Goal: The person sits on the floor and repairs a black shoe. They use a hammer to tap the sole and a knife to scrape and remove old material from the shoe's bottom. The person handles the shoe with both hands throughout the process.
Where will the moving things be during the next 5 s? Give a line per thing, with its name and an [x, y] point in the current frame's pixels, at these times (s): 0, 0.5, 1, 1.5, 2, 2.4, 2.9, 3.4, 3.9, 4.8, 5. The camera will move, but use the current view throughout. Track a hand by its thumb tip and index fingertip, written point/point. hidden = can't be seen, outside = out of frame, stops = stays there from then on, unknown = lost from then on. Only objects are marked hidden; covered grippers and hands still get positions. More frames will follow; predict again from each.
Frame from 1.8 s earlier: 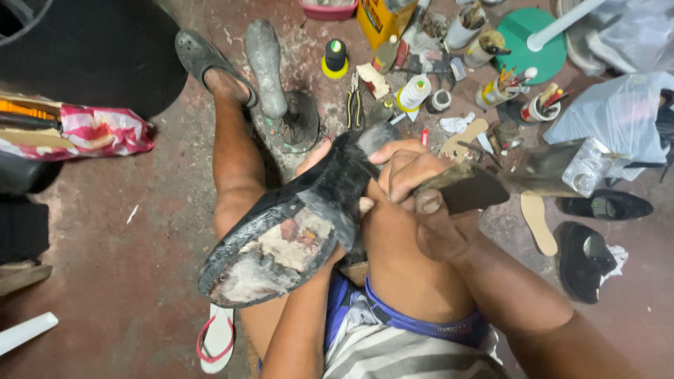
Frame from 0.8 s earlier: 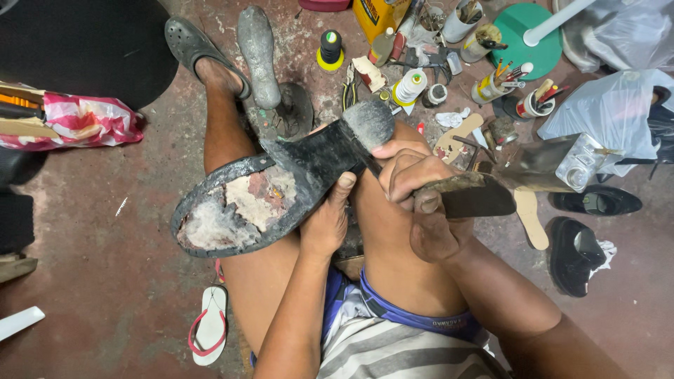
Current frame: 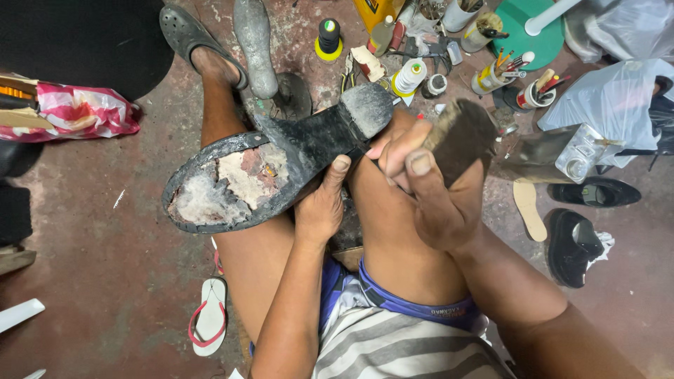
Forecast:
black heeled shoe with worn sole: [279, 162] [282, 170] [269, 191] [266, 181] [291, 184] [324, 182] [319, 190] [330, 190] [329, 197] [324, 239] [320, 240]
flat dark scraping blade: [461, 139] [464, 159] [542, 125] hidden hidden hidden hidden hidden hidden hidden hidden
black rubber sole strip: [311, 137] [316, 147] [301, 161] [285, 166] [308, 176] [332, 178] [305, 186] [308, 184] [300, 185] [291, 179] [295, 183]
left hand: [344, 159]/[338, 145] [350, 164]/[339, 145] [339, 172]/[304, 135] [314, 178]/[313, 170] [337, 196]/[335, 166] [347, 207]/[344, 183] [297, 210]/[269, 201] [318, 198]/[305, 184] [309, 190]/[300, 180] [303, 186]/[285, 176] [294, 185]/[285, 171]
right hand: [418, 155]/[397, 176] [426, 175]/[398, 180] [545, 142]/[509, 153] [411, 159]/[416, 164] [516, 154]/[502, 114] [367, 216]/[371, 154] [352, 222]/[353, 169] [352, 223]/[356, 171] [346, 225]/[349, 174] [354, 246]/[344, 195] [354, 253]/[340, 199]

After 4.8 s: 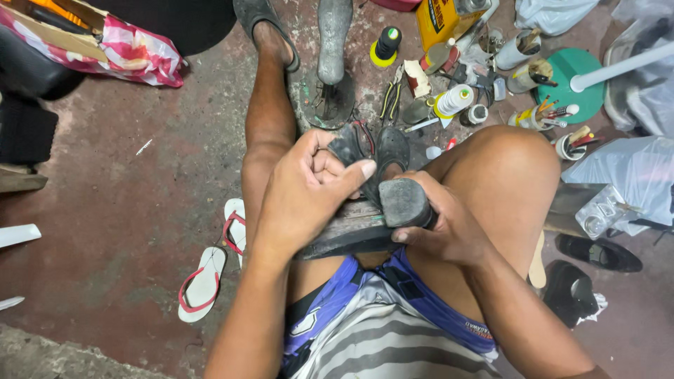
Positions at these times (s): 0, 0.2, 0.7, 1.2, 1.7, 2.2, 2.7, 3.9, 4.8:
black heeled shoe with worn sole: [366, 223] [360, 224] [356, 189] [399, 132] [364, 160] [348, 173] [359, 187] [356, 193] [348, 190]
black rubber sole strip: [353, 158] [350, 165] [348, 186] [238, 225] [330, 259] [345, 256] [348, 260] [352, 266] [341, 265]
left hand: [364, 167]/[347, 154] [349, 166]/[343, 151] [342, 194]/[330, 193] [222, 240]/[200, 234] [317, 203]/[337, 199] [357, 205]/[351, 167] [362, 218]/[359, 188] [370, 214]/[368, 196] [355, 209]/[358, 191]
right hand: [393, 238]/[391, 187] [390, 244]/[389, 190] [387, 222]/[401, 167] [458, 208]/[476, 144] [401, 221]/[434, 180] [449, 207]/[432, 173] [399, 196]/[400, 192] [383, 186]/[385, 179] [379, 198]/[381, 190]

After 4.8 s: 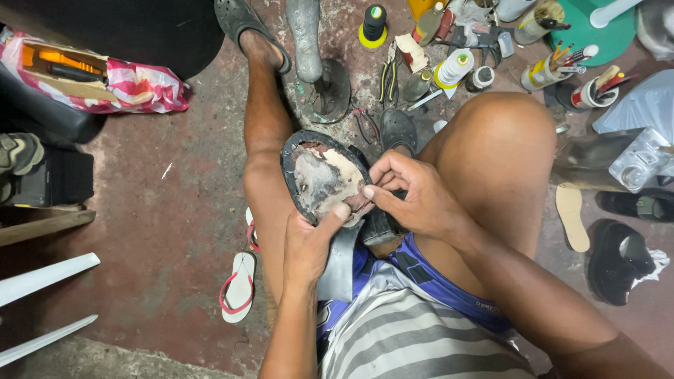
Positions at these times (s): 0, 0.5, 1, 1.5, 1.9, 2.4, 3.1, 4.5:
black heeled shoe with worn sole: [337, 187] [333, 190] [333, 187] [317, 201] [278, 224] [272, 245] [281, 243] [285, 226]
black rubber sole strip: [339, 263] [340, 259] [340, 255] [332, 269] [310, 291] [261, 283] [265, 273] [303, 277]
left hand: [345, 206]/[348, 187] [343, 202]/[345, 187] [339, 194]/[345, 182] [326, 209]/[328, 193] [292, 243]/[289, 225] [253, 235]/[215, 212] [244, 227]/[244, 227] [286, 240]/[278, 229]
right hand: [369, 191]/[371, 183] [373, 179]/[376, 175] [363, 192]/[368, 170] [353, 191]/[347, 170] [296, 207]/[287, 192] [289, 223]/[278, 210] [291, 249]/[275, 217] [302, 217]/[290, 198]

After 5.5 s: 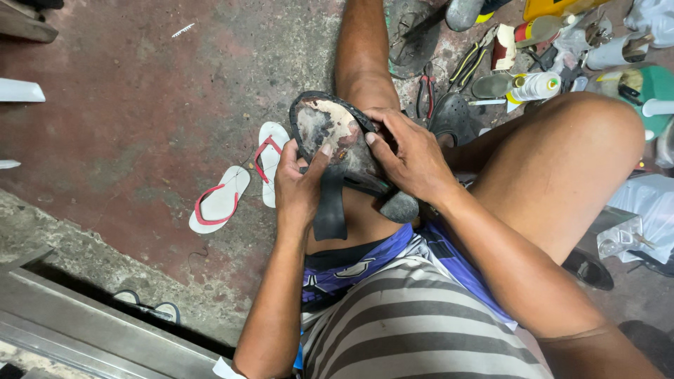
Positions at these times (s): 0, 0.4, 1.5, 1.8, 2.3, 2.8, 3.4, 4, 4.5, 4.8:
black heeled shoe with worn sole: [348, 149] [346, 152] [345, 147] [347, 147] [347, 144] [344, 148] [343, 144] [343, 135] [344, 132] [344, 129]
black rubber sole strip: [330, 204] [321, 200] [310, 177] [313, 177] [320, 175] [304, 221] [319, 219] [335, 218] [340, 216] [326, 218]
left hand: [325, 148]/[315, 135] [332, 144]/[289, 120] [322, 117]/[291, 100] [321, 116]/[293, 99] [322, 117]/[292, 94] [321, 171]/[314, 142] [319, 161]/[323, 143] [351, 164]/[321, 154] [343, 166]/[319, 158] [329, 162]/[320, 156]
right hand: [370, 138]/[367, 113] [366, 143]/[365, 116] [358, 142]/[360, 116] [356, 140]/[361, 116] [357, 140]/[368, 116] [366, 147]/[362, 119] [356, 157]/[369, 123] stops

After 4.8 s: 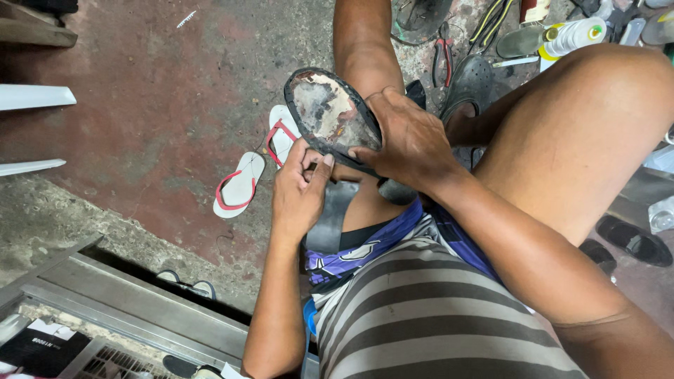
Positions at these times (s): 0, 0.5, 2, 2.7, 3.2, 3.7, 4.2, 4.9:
black heeled shoe with worn sole: [341, 124] [346, 128] [370, 106] [374, 99] [351, 56] [380, 59] [388, 69] outside
black rubber sole strip: [331, 217] [339, 215] [367, 187] [374, 194] [383, 152] [327, 171] [300, 155] hidden
left hand: [329, 159]/[320, 154] [342, 154]/[338, 132] [369, 123]/[363, 92] [374, 130]/[368, 100] [367, 87]/[352, 57] [329, 85]/[272, 5] [274, 59]/[245, 6] [288, 72]/[298, 77]
right hand: [355, 152]/[370, 110] [376, 124]/[367, 105] [398, 123]/[391, 125] [411, 121]/[401, 102] [401, 169]/[430, 94] [425, 155]/[431, 101] [450, 155]/[469, 92] outside

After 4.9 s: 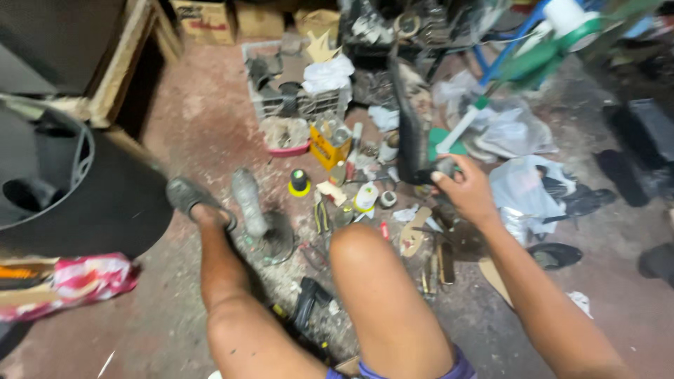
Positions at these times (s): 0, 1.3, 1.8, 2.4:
black heeled shoe with worn sole: [415, 121] [243, 164] [239, 168] [244, 157]
left hand: [182, 320]/[193, 317] outside outside outside
right hand: [433, 176]/[436, 159] [268, 177]/[275, 169] [254, 179]/[260, 171] [291, 185]/[293, 179]

